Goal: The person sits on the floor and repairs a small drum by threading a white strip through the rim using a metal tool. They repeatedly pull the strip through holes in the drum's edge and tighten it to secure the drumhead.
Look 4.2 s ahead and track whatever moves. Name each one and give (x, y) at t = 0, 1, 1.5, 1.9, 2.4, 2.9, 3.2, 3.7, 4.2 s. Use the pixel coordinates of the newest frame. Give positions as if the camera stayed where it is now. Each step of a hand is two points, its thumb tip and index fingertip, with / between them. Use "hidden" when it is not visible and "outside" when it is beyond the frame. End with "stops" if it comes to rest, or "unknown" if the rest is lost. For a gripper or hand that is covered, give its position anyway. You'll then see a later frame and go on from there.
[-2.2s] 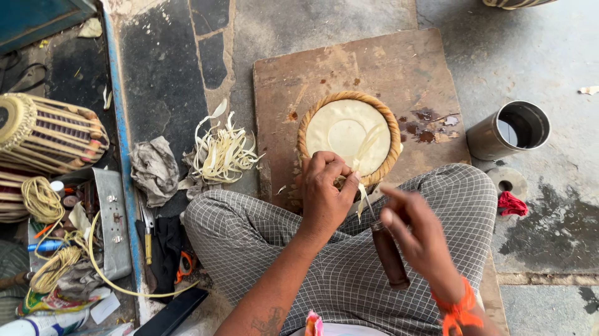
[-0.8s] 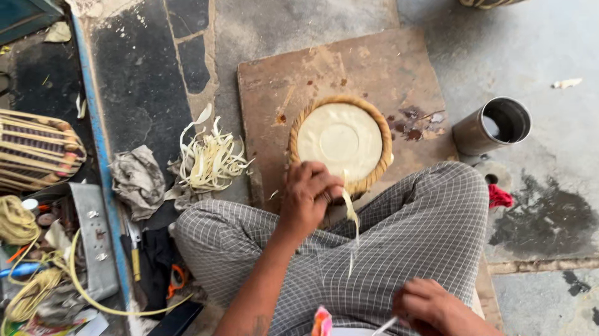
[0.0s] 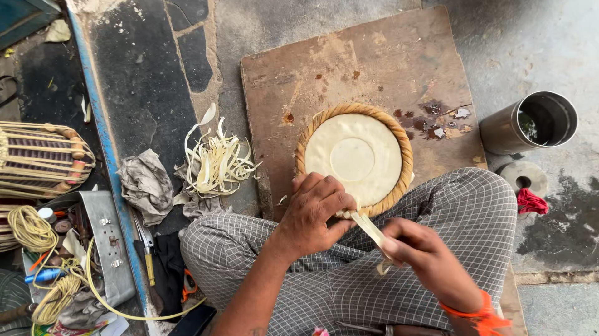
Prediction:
small reddish-brown drum with cream head: (353, 162) (360, 164) (338, 177) (343, 166) (340, 198) (344, 182) (344, 181) (345, 173) (342, 169)
metal awl with dark wooden handle: (412, 330) (412, 330) hidden hidden hidden hidden (442, 253) (388, 193) (373, 176)
white hide lacing strip: (372, 231) (370, 231) (337, 196) (346, 172) (324, 118) (360, 103) (370, 109) (355, 93) (338, 90)
left hand: (353, 225)/(350, 210) (362, 228)/(362, 210) (357, 221)/(344, 219) (349, 182)/(340, 180) (320, 143)/(309, 149) (350, 129)/(338, 131) (363, 153)/(350, 129) (354, 141)/(343, 119) (361, 142)/(334, 113)
right hand: (386, 243)/(385, 255) (382, 234)/(379, 241) (472, 138)/(436, 127) (385, 132)/(374, 141) (384, 177)/(385, 163) (441, 287)/(436, 261) (448, 279)/(454, 242) (402, 215)/(409, 175) (384, 197)/(387, 161)

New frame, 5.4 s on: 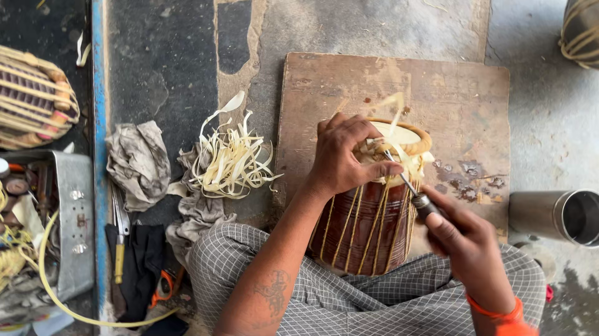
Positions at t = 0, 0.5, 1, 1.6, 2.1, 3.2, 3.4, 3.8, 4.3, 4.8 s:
small reddish-brown drum with cream head: (370, 201) (363, 202) (371, 202) (392, 241) (389, 245) (403, 252) (403, 257) (402, 258) (397, 251) (398, 248)
metal awl with dark wooden handle: (423, 204) (399, 217) (410, 194) (412, 244) (412, 244) (412, 244) (412, 244) (412, 244) (419, 243) (425, 257)
white hide lacing strip: (396, 117) (395, 124) (380, 103) (448, 204) (437, 248) (429, 194) (427, 193) (428, 195) (420, 180) (425, 179)
left hand: (400, 174)/(374, 146) (401, 171)/(376, 143) (400, 152)/(384, 145) (419, 226)/(406, 216) (421, 223)/(405, 213) (422, 203)/(411, 199) (430, 219)/(423, 201) (422, 213)/(410, 209) (419, 199)/(403, 194) (424, 203)/(410, 197)
right hand: (429, 219)/(426, 189) (407, 219)/(392, 193) (405, 214)/(415, 176) (447, 316)/(453, 286) (457, 282)/(443, 281) (447, 209)/(444, 195) (441, 215)/(455, 187) (441, 228)/(474, 188) (413, 260)/(434, 225) (433, 234)/(440, 212)

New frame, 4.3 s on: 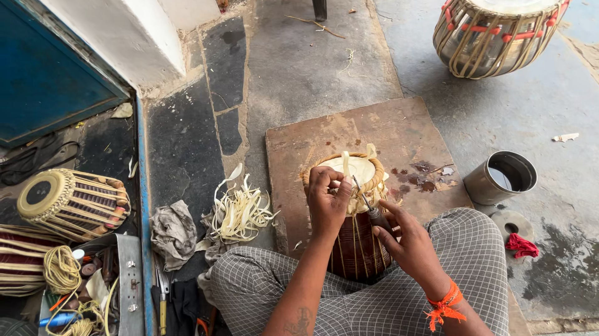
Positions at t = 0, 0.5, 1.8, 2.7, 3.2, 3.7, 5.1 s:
small reddish-brown drum with cream head: (354, 220) (354, 218) (352, 214) (365, 215) (344, 220) (354, 213) (351, 217)
metal awl with dark wooden handle: (377, 217) (377, 220) (378, 216) (388, 221) (406, 334) hidden hidden
white hide lacing strip: (346, 168) (349, 167) (348, 159) (385, 154) (312, 149) (382, 182) (387, 181)
left hand: (350, 179)/(342, 181) (354, 181)/(347, 182) (364, 185)/(350, 170) (377, 175)/(371, 167) (315, 184)/(315, 179) (354, 195)/(354, 187) (357, 200)/(352, 194)
right hand: (375, 230)/(381, 201) (373, 201)/(373, 186) (378, 233)/(365, 212) (378, 238)/(390, 215) (404, 332)/(393, 316) (361, 212)/(373, 204) (362, 217)/(374, 212)

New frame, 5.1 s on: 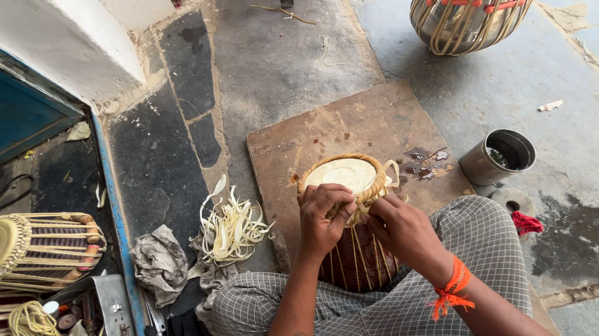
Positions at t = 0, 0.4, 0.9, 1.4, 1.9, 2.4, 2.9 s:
small reddish-brown drum with cream head: (354, 224) (354, 227) (352, 212) (349, 207) (346, 197) (348, 201) (351, 205)
metal awl with dark wooden handle: hidden hidden hidden (487, 211) (410, 161) (398, 194) (454, 224)
white hide lacing strip: (386, 179) (393, 192) (382, 223) (358, 206) (357, 197) (361, 200) (378, 196)
left hand: (357, 204)/(352, 199) (360, 209)/(349, 196) (370, 231)/(359, 216) (369, 223)/(359, 227) (370, 220)/(362, 226) (370, 221)/(363, 229) (384, 240)/(370, 227)
right hand: (364, 221)/(375, 213) (370, 249)/(382, 244) outside (508, 201)/(475, 206) (441, 134)/(429, 112) (421, 207)/(411, 186) (472, 236)/(439, 214)

